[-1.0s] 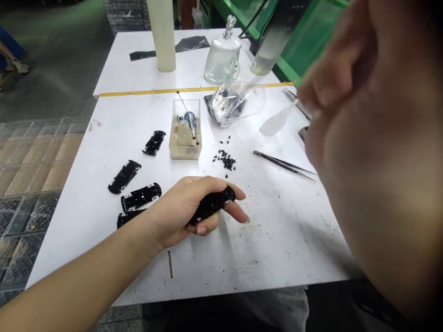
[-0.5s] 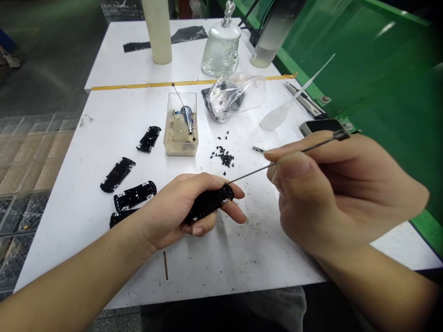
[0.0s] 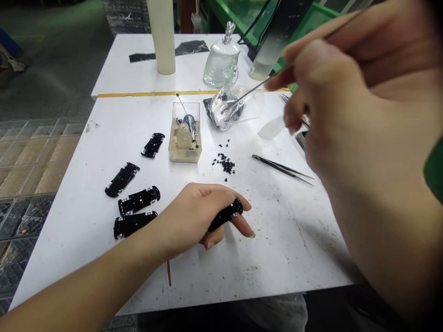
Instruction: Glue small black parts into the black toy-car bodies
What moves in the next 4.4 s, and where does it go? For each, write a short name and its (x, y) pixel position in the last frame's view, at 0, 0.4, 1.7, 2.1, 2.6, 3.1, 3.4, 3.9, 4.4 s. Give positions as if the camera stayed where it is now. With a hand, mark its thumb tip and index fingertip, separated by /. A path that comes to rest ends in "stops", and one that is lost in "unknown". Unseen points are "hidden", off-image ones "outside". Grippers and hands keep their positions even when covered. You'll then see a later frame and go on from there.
black toy-car body: (139, 200) (139, 200) (142, 195) (183, 193) (239, 191) (235, 197) stops
thin metal applicator rod: (294, 64) (191, 95) (190, 113) stops
white long-nozzle glue bottle: (273, 126) (273, 126) (273, 126) (273, 126) (298, 118) hidden hidden hidden hidden
left hand: (233, 193)/(250, 211) (235, 190)/(248, 203) (151, 194)/(144, 190) unknown
right hand: (310, 51)/(287, 72) (191, 95)/(191, 105) unknown

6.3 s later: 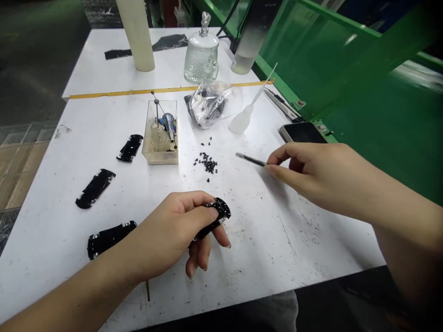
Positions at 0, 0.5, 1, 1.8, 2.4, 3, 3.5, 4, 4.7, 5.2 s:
black toy-car body: (213, 216) (212, 213) (207, 210) (203, 204) (198, 194) (197, 194) (194, 196) (197, 197) (192, 188) (190, 188)
black and silver tweezers: (262, 163) (266, 156) (275, 165) (269, 156) (244, 174) (279, 182) (298, 155) (273, 132) (265, 154) (268, 163)
tiny black part: hidden (215, 170) (221, 171) (220, 174) (214, 197) (209, 198) hidden hidden hidden hidden
tiny black part: hidden hidden hidden hidden hidden hidden (230, 134) (230, 134) (217, 171) (206, 179)
left hand: (224, 205)/(223, 227) (223, 201)/(222, 222) (216, 196)/(220, 219) (212, 193)/(216, 210) (217, 188)/(215, 193) (214, 186)/(215, 191) (204, 185)/(209, 195) (207, 185)/(212, 197) (207, 161)/(212, 172) (206, 178)/(210, 172)
right hand: (263, 167)/(270, 167) (239, 165)/(250, 156) (249, 172)/(258, 166) (249, 157)/(262, 155) (235, 168)/(247, 168) (248, 187)/(267, 186) (266, 159)/(283, 150) (251, 131)/(260, 129) (249, 157)/(261, 159) (253, 166)/(264, 151)

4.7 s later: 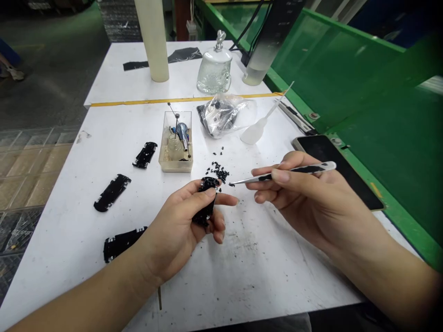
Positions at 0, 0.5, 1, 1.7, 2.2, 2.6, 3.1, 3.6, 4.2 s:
black toy-car body: (206, 200) (204, 200) (207, 202) (220, 219) (224, 231) (225, 231) (220, 234) stops
black and silver tweezers: (284, 173) (287, 182) (299, 194) (319, 169) (311, 184) (309, 186) (312, 186) (312, 187) (324, 165)
tiny black part: (232, 184) (220, 191) (222, 204) (252, 195) (237, 213) (236, 214) hidden hidden hidden
left hand: (222, 175)/(225, 184) (220, 191)/(224, 185) (224, 194)/(227, 190) (230, 202)/(243, 215) (239, 219)/(252, 235) (240, 219)/(252, 235) (230, 219)/(251, 239) (235, 210)/(250, 238) (230, 211)/(246, 238)
right hand: (265, 173)/(277, 176) (270, 183)/(280, 168) (265, 202)/(291, 196) (294, 177)/(311, 166) (283, 191)/(298, 186) (283, 195)/(297, 191) (283, 197)/(296, 195) (281, 204)/(298, 198) (298, 175)/(290, 165)

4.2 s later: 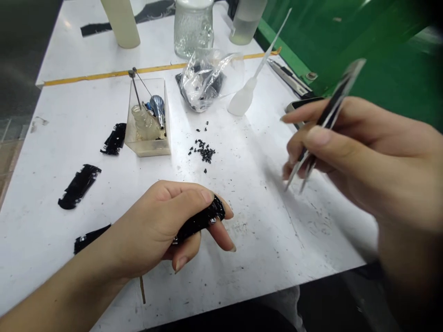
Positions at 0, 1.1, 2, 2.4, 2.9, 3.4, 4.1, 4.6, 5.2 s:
black toy-car body: (201, 219) (207, 221) (194, 209) (194, 209) (201, 203) (191, 197) hidden hidden hidden
black toy-car body: (93, 240) (93, 240) (93, 240) (93, 240) (93, 240) (93, 240) (93, 240) (99, 238) (203, 200)
thin metal applicator rod: (136, 89) (134, 60) hidden hidden (95, 4) (127, 93) stops
black and silver tweezers: (325, 125) hidden (277, 153) stops
left hand: (213, 191)/(232, 220) (222, 192)/(238, 221) (206, 177)/(229, 201) (204, 181)/(225, 203) (207, 182)/(227, 198) (189, 168)/(217, 176) (215, 206)/(218, 180) (120, 236)/(117, 226) (225, 181)/(225, 198)
right hand: (293, 140)/(284, 130) (101, 73)/(142, 96) unknown

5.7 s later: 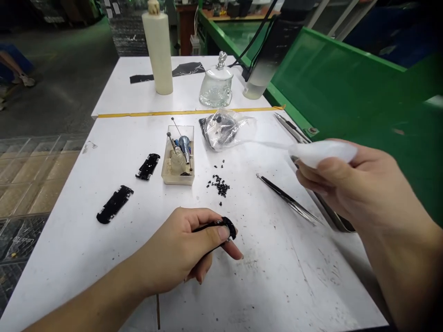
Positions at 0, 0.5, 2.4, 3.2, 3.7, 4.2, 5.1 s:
black toy-car body: (218, 229) (220, 234) (226, 248) (225, 250) (198, 221) (193, 218) (201, 220)
white long-nozzle glue bottle: (322, 153) (331, 191) (280, 141) (248, 147) stops
black and silver tweezers: (288, 199) (288, 199) (288, 199) (278, 203) (273, 183) (261, 197) (262, 201)
tiny black part: (221, 204) (221, 204) (221, 204) (221, 204) (221, 204) (216, 203) (215, 214)
left hand: (233, 227)/(232, 250) (234, 229)/(239, 251) (241, 241)/(244, 256) (242, 262)/(244, 257) (212, 213)/(214, 213) (205, 207)/(208, 207) (217, 209)/(219, 203)
right hand: (311, 158)/(308, 169) (316, 186)/(329, 214) (268, 149)/(269, 152) (273, 211)/(284, 202) (258, 194)/(270, 160) (243, 195)/(256, 191) (250, 198)/(263, 196)

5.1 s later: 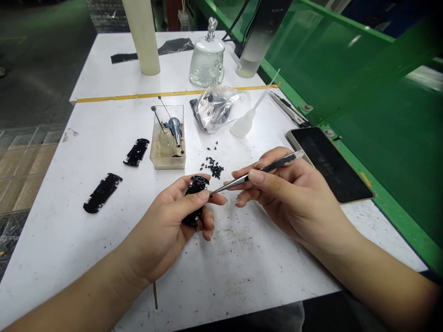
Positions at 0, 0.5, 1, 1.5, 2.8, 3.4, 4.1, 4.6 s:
black toy-car body: (195, 200) (196, 202) (195, 198) (194, 199) (210, 230) (206, 229) stops
black and silver tweezers: (258, 172) (272, 173) (314, 184) (325, 218) (298, 182) (290, 185) (273, 168) (268, 182)
left hand: (212, 188)/(214, 183) (221, 192)/(218, 184) (217, 192)/(217, 179) (216, 192)/(215, 178) (230, 218)/(241, 229) (222, 208)/(241, 227) (221, 205)/(236, 226) (220, 205)/(235, 227)
right hand: (246, 172)/(259, 170) (264, 173)/(273, 165) (270, 192)/(304, 185) (262, 214)/(286, 215) (276, 189)/(289, 187) (269, 190)/(280, 188) (282, 178)/(277, 167) (172, 117)/(183, 91)

